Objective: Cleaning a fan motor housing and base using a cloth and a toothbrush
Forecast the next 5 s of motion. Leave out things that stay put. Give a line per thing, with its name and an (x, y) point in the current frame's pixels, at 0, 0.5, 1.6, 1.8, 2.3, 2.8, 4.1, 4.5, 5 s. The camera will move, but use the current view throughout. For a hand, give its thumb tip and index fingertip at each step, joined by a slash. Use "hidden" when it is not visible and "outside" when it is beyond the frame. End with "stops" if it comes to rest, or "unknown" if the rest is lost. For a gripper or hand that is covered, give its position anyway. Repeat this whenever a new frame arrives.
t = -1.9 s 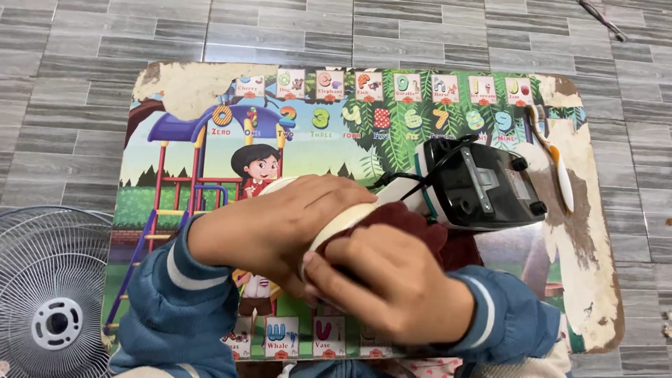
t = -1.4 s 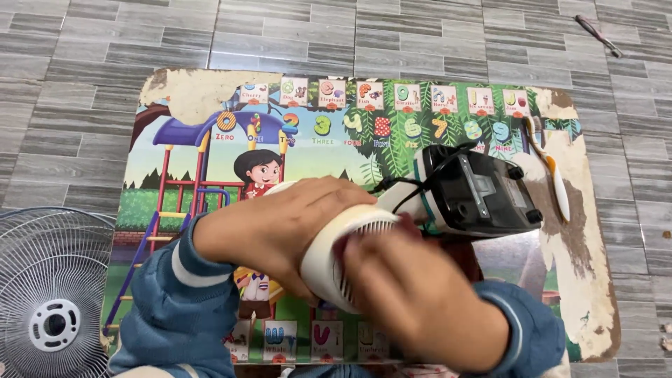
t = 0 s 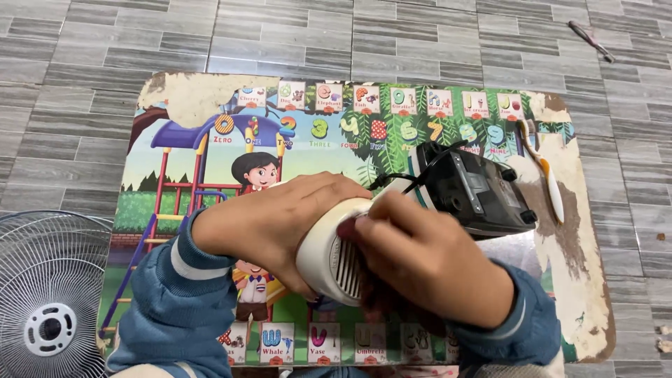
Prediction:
dark red cloth: (376, 283) (390, 277) (405, 277) (420, 257) (393, 304) (391, 304) (415, 260) (401, 321) (402, 301)
white fan motor housing with black base: (346, 231) (353, 230) (358, 232) (367, 227) stops
right hand: (365, 247)/(357, 231) (373, 228)/(368, 211) (383, 227)/(382, 217) (377, 325)/(382, 311) (377, 292)/(381, 283) (375, 284)/(364, 268) (383, 334)/(382, 321) (384, 309)/(388, 298) (395, 282)/(389, 266)

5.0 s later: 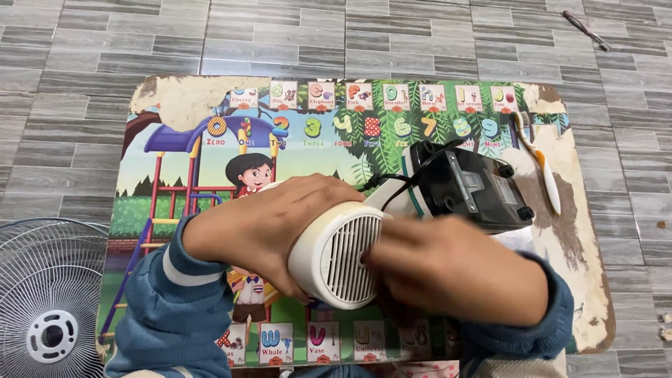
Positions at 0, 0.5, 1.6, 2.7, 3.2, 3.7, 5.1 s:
dark red cloth: (397, 299) (396, 293) (371, 315) (372, 330) (424, 258) (440, 252) (362, 296)
right hand: (390, 280)/(383, 264) (380, 282)/(381, 268) (358, 297)/(349, 280) (346, 312)/(341, 295) (347, 335)/(332, 313) (341, 297)/(325, 279) (352, 292)/(345, 293)

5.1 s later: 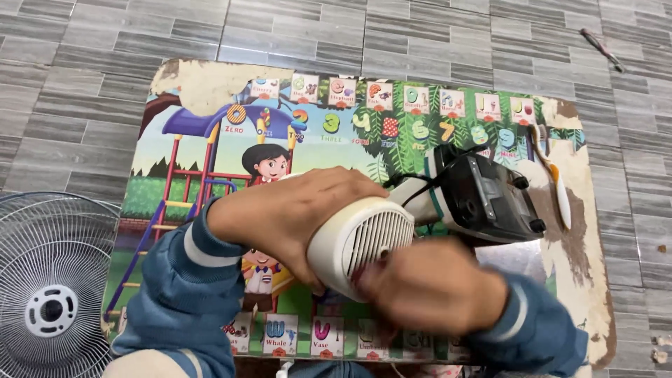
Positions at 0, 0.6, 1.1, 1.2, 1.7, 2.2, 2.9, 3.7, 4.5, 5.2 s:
dark red cloth: (380, 289) (414, 270) (413, 272) (410, 258) (423, 256) (416, 268) (414, 269) (414, 259) (382, 254) (388, 245)
white fan motor housing with black base: (380, 222) (373, 224) (383, 221) (377, 225) (383, 222) (379, 224) (379, 222) (380, 219) (367, 219) (364, 223)
right hand: (370, 284)/(364, 284) (398, 214)/(397, 195) (378, 264)/(371, 253) (399, 193)/(406, 179) (356, 290)/(366, 310) (334, 302)/(351, 322) (334, 308)/(346, 306) (350, 294)/(356, 285) (377, 247)/(380, 237) (390, 213)/(393, 203)

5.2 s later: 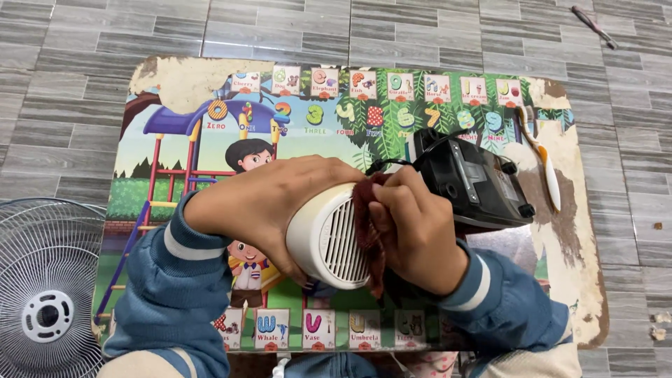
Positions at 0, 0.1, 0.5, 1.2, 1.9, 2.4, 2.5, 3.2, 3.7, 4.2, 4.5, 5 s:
dark red cloth: (372, 231) (364, 233) (368, 234) (362, 232) (397, 239) (361, 244) (400, 249) (399, 254) (402, 256) (401, 264) (372, 226) (352, 227)
white fan motor housing with black base: (346, 210) (345, 207) (345, 210) (345, 211) (359, 213) (346, 210) (361, 213) (362, 213) (362, 218) (362, 218) (347, 216) (338, 210)
left hand: (304, 280)/(360, 179) (300, 285)/(363, 186) (303, 281)/(361, 182) (299, 288)/(362, 190) (300, 289)/(362, 191) (298, 280)/(362, 189) (295, 284)/(361, 191) (293, 280)/(363, 192) (297, 286)/(363, 197) (297, 286)/(363, 197) (296, 284)/(361, 182) (298, 286)/(365, 186)
right hand: (372, 200)/(374, 189) (362, 223)/(368, 211) (370, 221)/(367, 209) (360, 233)/(363, 220) (333, 288)/(338, 278) (353, 247)/(352, 239) (327, 294)/(339, 291) (319, 307)/(341, 311) (319, 299)/(335, 307) (311, 313)/(328, 324) (371, 205)/(375, 195) (350, 242)/(343, 236)

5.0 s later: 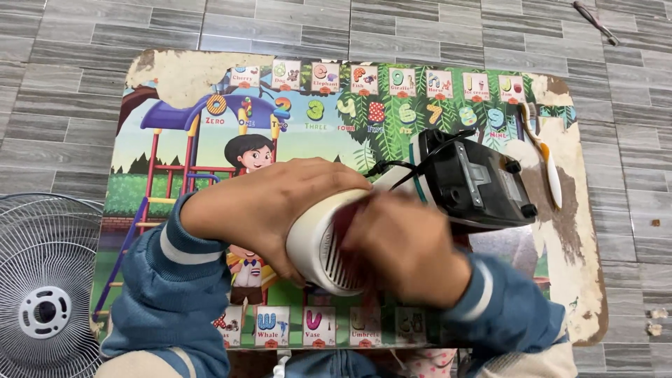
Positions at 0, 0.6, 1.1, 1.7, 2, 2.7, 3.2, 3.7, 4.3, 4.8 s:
dark red cloth: (355, 229) (348, 227) (352, 222) (350, 234) (393, 246) (369, 231) (361, 249) (370, 238) (370, 237) (416, 267)
white fan motor housing with black base: (340, 210) (326, 222) (328, 224) (335, 215) (360, 214) (344, 221) (348, 216) (346, 219) (343, 219) (363, 218)
left hand: (298, 287)/(369, 186) (298, 283)/(363, 178) (302, 284)/(361, 175) (299, 288)/(363, 188) (296, 283)/(365, 190) (298, 290)/(361, 191) (302, 290)/(366, 197) (303, 287)/(361, 189) (299, 287)/(355, 196) (303, 288)/(368, 195)
right hand: (353, 244)/(345, 237) (343, 215)/(352, 204) (347, 219)/(355, 205) (342, 242)/(346, 233) (320, 294)/(319, 290) (369, 208)/(385, 210) (359, 244)/(367, 214) (374, 201)/(380, 188) (369, 193)/(374, 187) (332, 304)/(342, 293)

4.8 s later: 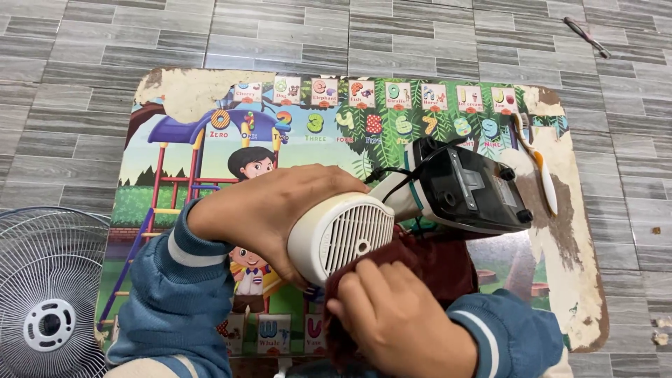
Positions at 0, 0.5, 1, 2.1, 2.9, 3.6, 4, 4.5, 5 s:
dark red cloth: (415, 262) (358, 253) (368, 217) (350, 238) (379, 230) (350, 255) (345, 260) (402, 254) (396, 244)
white fan motor housing with black base: (361, 216) (354, 213) (347, 222) (338, 211) (348, 215) (341, 213) (352, 212) (362, 220) (359, 219)
left hand: (307, 286)/(365, 194) (301, 286)/(361, 194) (304, 288)/(345, 201) (303, 287)/(361, 195) (306, 291)/(362, 199) stops
right hand: (334, 301)/(344, 290) (339, 273)/(358, 252) (362, 181)/(362, 172) (330, 238)/(348, 226) (314, 263)/(332, 256) (330, 239)/(347, 228) (326, 261)/(338, 252) (309, 300)/(317, 306) (308, 303)/(323, 305)

